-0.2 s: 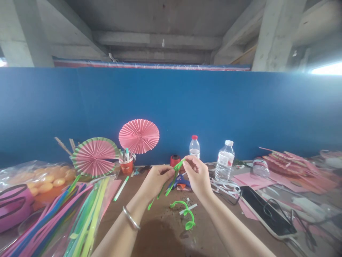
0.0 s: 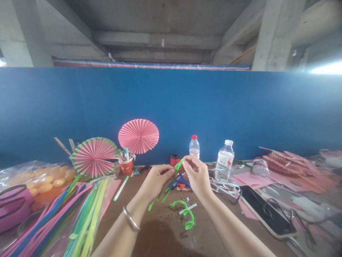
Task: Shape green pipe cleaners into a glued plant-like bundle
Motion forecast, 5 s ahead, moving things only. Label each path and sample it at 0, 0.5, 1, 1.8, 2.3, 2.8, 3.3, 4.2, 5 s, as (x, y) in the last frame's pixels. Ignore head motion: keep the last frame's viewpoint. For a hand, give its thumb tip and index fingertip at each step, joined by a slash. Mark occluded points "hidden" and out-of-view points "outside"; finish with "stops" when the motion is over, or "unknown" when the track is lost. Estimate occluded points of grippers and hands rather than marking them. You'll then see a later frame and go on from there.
bundle of green pipe cleaners: (168, 183) (166, 188) (170, 189) (165, 189) (166, 187) (165, 171) (166, 174) (176, 185) (173, 185)
left hand: (177, 169)/(178, 177) (176, 168)/(179, 174) (178, 168)/(180, 167) (177, 168)/(178, 168) (175, 166)/(176, 166) (175, 169)/(175, 167) (173, 172)/(176, 169) (172, 167)/(175, 164) (169, 170)/(172, 173)
right hand: (184, 161)/(182, 163) (182, 164)/(179, 165) (180, 165)/(178, 163) (180, 165)/(178, 166) (180, 168)/(177, 166) (178, 169)/(176, 164) (178, 168)/(178, 167) (178, 168)/(177, 165) (178, 173)/(176, 175)

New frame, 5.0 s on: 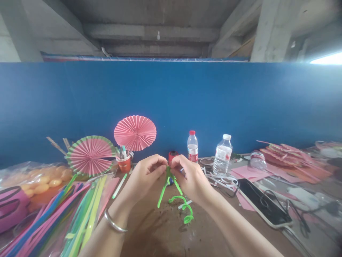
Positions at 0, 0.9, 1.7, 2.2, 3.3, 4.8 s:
left hand: (165, 166)/(168, 169) (167, 163)/(168, 165) (168, 163)/(169, 166) (169, 164)/(170, 166) (168, 163)/(169, 165) (169, 168)/(171, 162)
right hand: (174, 169)/(172, 172) (177, 170)/(177, 172) (174, 170)/(180, 168) (173, 168)/(181, 168) (171, 168)/(178, 163) (174, 167)/(176, 164)

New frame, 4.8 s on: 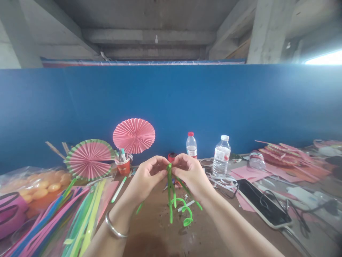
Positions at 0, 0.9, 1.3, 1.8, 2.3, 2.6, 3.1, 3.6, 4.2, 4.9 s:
bundle of green pipe cleaners: (170, 188) (161, 175) (162, 178) (164, 181) (167, 172) (167, 173) (175, 183) (169, 173) (168, 172) (169, 182)
left hand: (167, 170)/(169, 165) (159, 164)/(158, 158) (158, 165)/(160, 159) (161, 166)/(164, 161) (163, 172)/(167, 172) (161, 172)/(164, 175) (163, 174)/(167, 175) (163, 172)/(168, 175) (164, 169)/(165, 175) (166, 167)/(167, 171)
right hand: (172, 170)/(174, 166) (166, 182)/(166, 178) (172, 172)/(170, 174) (167, 175)/(172, 173) (174, 173)/(170, 174) (177, 171)/(172, 172) (171, 175)/(169, 178) (173, 171)/(171, 175) (171, 170)/(170, 175) (168, 168)/(168, 172)

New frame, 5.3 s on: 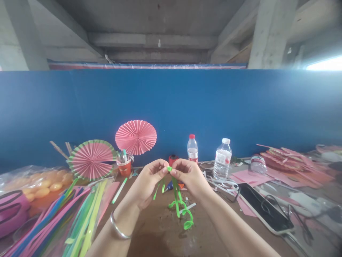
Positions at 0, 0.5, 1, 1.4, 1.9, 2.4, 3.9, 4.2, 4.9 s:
bundle of green pipe cleaners: (170, 186) (171, 187) (171, 190) (171, 191) (166, 190) (170, 192) (163, 190) (162, 186) (163, 177)
left hand: (170, 167)/(168, 172) (170, 170)/(168, 169) (170, 169)/(170, 169) (171, 169)/(169, 169) (173, 172)/(174, 169) (171, 169)/(171, 165) (172, 171)/(169, 172) (174, 173)/(171, 171) (169, 171)/(172, 173)
right hand: (169, 171)/(174, 172) (170, 171)/(173, 172) (171, 173)/(175, 171) (171, 169)/(174, 172) (172, 168)/(176, 167) (173, 167)/(174, 170) (171, 173)/(175, 164) stops

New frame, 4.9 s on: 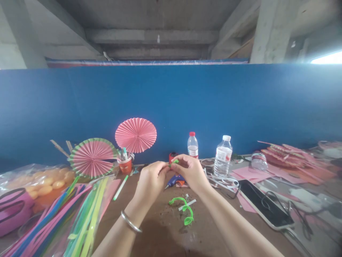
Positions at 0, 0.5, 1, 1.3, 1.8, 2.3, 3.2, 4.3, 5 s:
bundle of green pipe cleaners: (163, 175) (152, 209) (153, 214) (153, 217) (152, 221) (151, 219) (152, 219) (155, 208) (148, 202)
curled green pipe cleaner: (184, 208) (184, 210) (163, 226) (164, 228) (173, 219) (177, 232) (173, 229) (177, 229) (179, 234)
left hand: (169, 168)/(172, 171) (160, 189)/(160, 193) (158, 195)/(161, 196) (161, 199)/(164, 199) (164, 203)/(164, 209) (162, 201)/(162, 205) (163, 201)/(164, 203) (159, 203)/(163, 207) (160, 204)/(164, 207)
right hand: (173, 164)/(173, 163) (174, 202)/(176, 203) (164, 199)/(165, 210) (165, 199)/(167, 213) (168, 196)/(168, 205) (165, 200)/(164, 210) (169, 201)/(165, 205) (170, 202)/(167, 204) unknown

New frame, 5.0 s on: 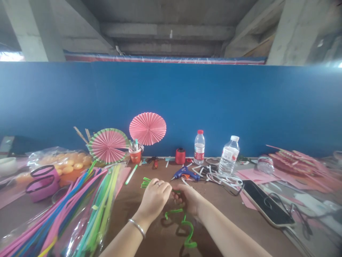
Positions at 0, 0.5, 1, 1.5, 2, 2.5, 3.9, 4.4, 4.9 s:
bundle of green pipe cleaners: (157, 187) (159, 189) (157, 190) (160, 197) (156, 189) (159, 196) (157, 196) (160, 195) (165, 197)
curled green pipe cleaner: (184, 217) (185, 220) (186, 221) (187, 220) (186, 221) (186, 221) (187, 221) (179, 218) (172, 203)
left hand: (168, 189)/(171, 193) (171, 191)/(173, 194) (166, 191)/(170, 198) (165, 197)/(167, 204) (168, 188)/(170, 192) (167, 195)/(169, 200) (161, 181)/(161, 184) (164, 181)/(163, 183) (169, 184)/(167, 183)

